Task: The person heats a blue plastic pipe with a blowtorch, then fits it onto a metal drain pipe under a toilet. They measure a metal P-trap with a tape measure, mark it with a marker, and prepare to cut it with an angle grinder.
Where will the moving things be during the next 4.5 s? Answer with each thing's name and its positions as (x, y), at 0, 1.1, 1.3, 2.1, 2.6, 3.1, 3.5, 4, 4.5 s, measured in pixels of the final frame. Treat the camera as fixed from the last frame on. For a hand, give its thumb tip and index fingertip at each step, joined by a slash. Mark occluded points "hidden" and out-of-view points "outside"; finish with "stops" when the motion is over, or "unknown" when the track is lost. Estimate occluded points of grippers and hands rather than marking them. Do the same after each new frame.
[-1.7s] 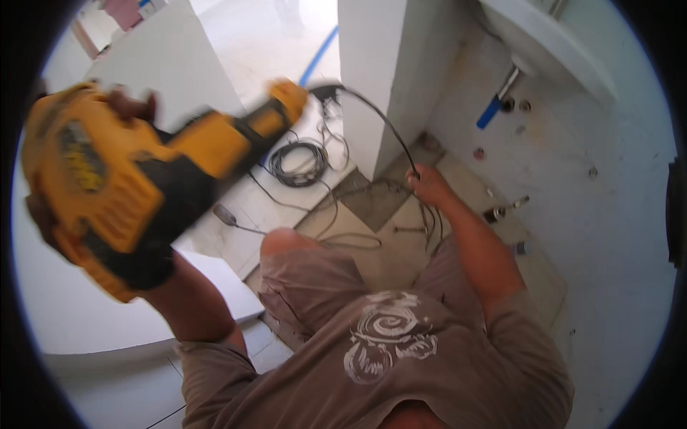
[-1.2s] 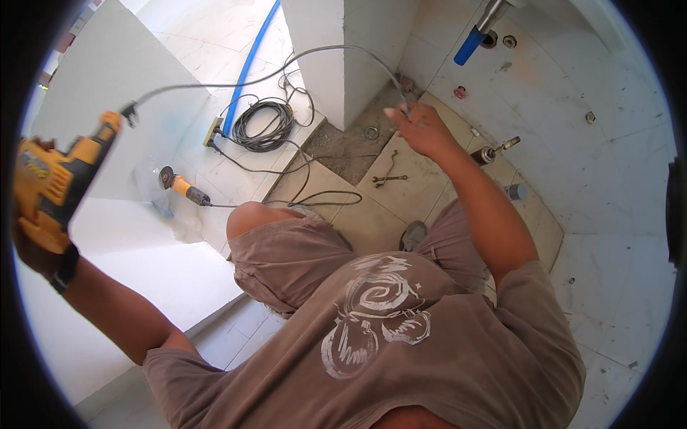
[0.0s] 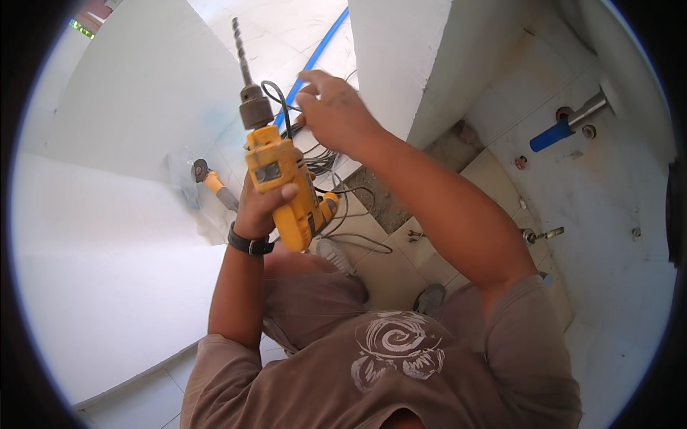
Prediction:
yellow and black electric drill: (281, 180) (318, 117) (318, 112) (314, 120) stops
round chrome flange ring: (422, 185) (422, 185) (422, 185) (424, 200) (422, 232) (429, 258) (449, 271) (471, 285) hidden
pair of small metal wrenches: (415, 236) (415, 236) (415, 236) (415, 236) (415, 236) (437, 248) (471, 280) (489, 287) hidden
left hand: (290, 189)/(293, 148) (334, 116)/(315, 105) (331, 126)/(313, 109) (329, 252)/(326, 229) (275, 229)/(274, 225) (244, 227)/(240, 206) (242, 241)/(233, 223) (258, 246)/(259, 249) (241, 198)/(229, 210)
right hand: (302, 97)/(306, 81) (423, 62)/(420, 33) (418, 65)/(427, 28) (428, 207)/(424, 194) (426, 233)/(426, 231) (437, 261)/(436, 260) (459, 299)/(459, 296) (468, 275)/(476, 273) (449, 289)/(458, 277)

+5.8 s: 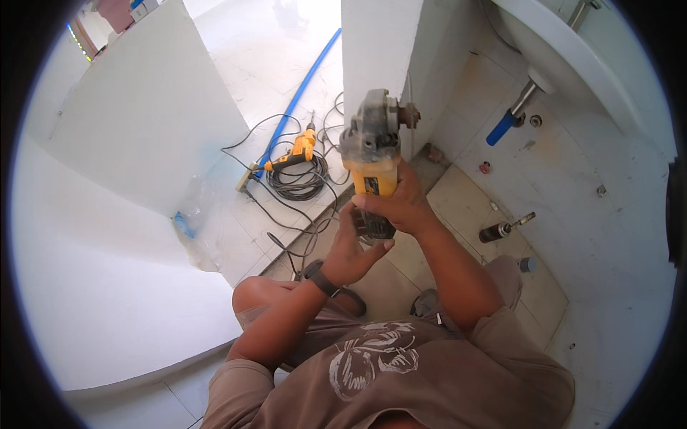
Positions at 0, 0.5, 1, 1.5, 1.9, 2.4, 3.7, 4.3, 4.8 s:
yellow angle grinder: (375, 169) (420, 165) (395, 105) (457, 78) (412, 82) (405, 197) (399, 209) (432, 213) (450, 223)
left hand: (391, 242)/(367, 199) (408, 253)/(403, 219) (366, 184)/(431, 165) (406, 238)/(389, 184) (458, 201)/(420, 136) (424, 283)/(430, 249) (413, 215)/(394, 206) (444, 230)/(438, 226) (367, 276)/(347, 261)
right hand: (357, 196)/(366, 157) (399, 187)/(398, 148) (430, 81)/(366, 38) outside (380, 129)/(434, 78) (390, 232)/(392, 203) (408, 248)/(425, 218) (430, 254)/(426, 242) (445, 247)/(448, 246)

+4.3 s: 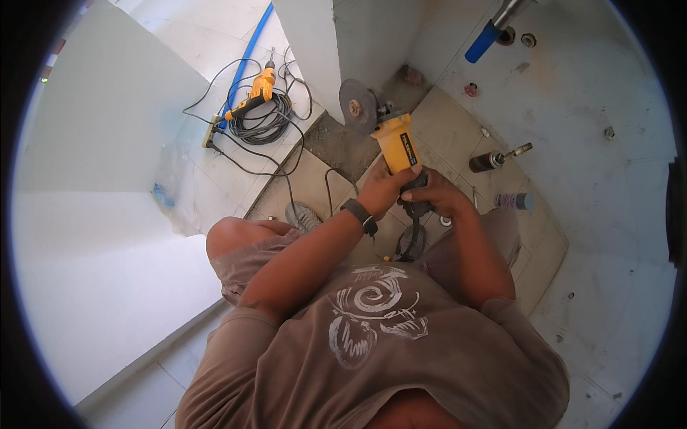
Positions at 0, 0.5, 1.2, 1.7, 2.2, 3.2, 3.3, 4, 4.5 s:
yellow angle grinder: (395, 145) (430, 154) (443, 168) (442, 169) (435, 166) (438, 174) (438, 174) (441, 167) (448, 168)
chrome P-trap pipe: hidden (272, 223) (272, 223) (272, 223) (197, 200) (330, 176) stops
left hand: (416, 164)/(411, 158) (346, 215)/(325, 200) (243, 273)/(243, 268) (264, 276)/(260, 276) (189, 198)/(173, 187) (327, 180)/(330, 168) (331, 180)/(332, 168) (268, 274)/(268, 276) (305, 297)/(305, 297)
right hand: (402, 192)/(399, 176) (428, 179)/(432, 177) (441, 190)/(444, 187) (439, 191)/(446, 189) (430, 185)/(437, 188) (429, 196)/(436, 193) (430, 196)/(437, 193) (435, 186)/(442, 188) (441, 186)/(446, 190)

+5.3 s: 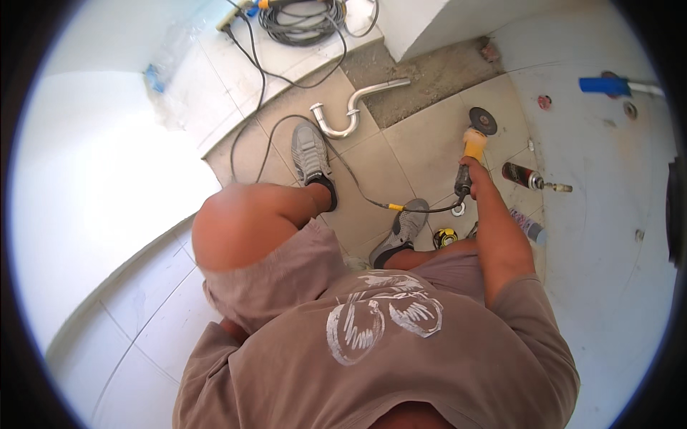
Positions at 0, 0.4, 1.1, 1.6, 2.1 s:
yellow angle grinder: (473, 147) (448, 141) (456, 155) (449, 153) (445, 147)
left hand: (286, 251)/(286, 243) (236, 236)/(238, 226) (203, 216)/(209, 205) (215, 213)/(219, 204) (223, 219)/(227, 211)
right hand: (459, 158)/(462, 163) (430, 158)/(432, 160) (436, 175)/(442, 174) (431, 176)/(437, 175) (427, 171)/(432, 171)

